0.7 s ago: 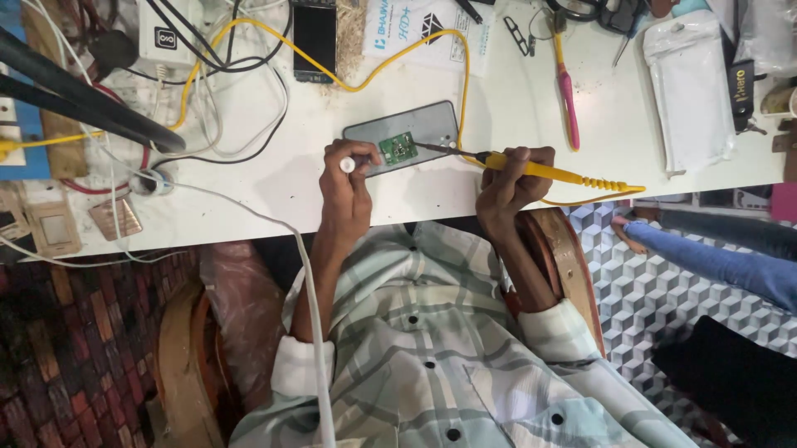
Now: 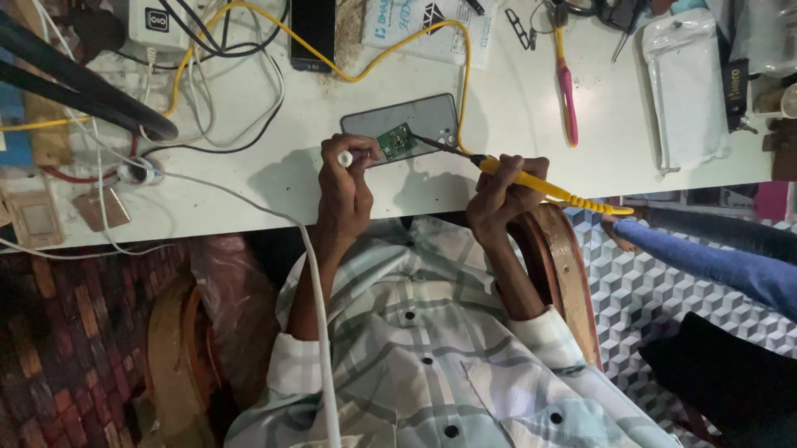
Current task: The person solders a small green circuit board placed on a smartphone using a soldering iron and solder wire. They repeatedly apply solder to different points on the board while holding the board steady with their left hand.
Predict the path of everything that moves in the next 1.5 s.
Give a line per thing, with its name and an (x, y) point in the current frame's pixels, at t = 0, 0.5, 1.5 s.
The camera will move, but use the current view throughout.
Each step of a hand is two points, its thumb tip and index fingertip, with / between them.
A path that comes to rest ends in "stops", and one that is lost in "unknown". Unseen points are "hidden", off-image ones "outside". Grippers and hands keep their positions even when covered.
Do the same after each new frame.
slim white-capped tool: (346, 158) (355, 158) (369, 175)
left hand: (361, 156)/(361, 139) (367, 158)/(371, 140) (375, 177)/(385, 157)
right hand: (517, 159)/(509, 165) (516, 169)/(508, 174) (523, 180)/(518, 169)

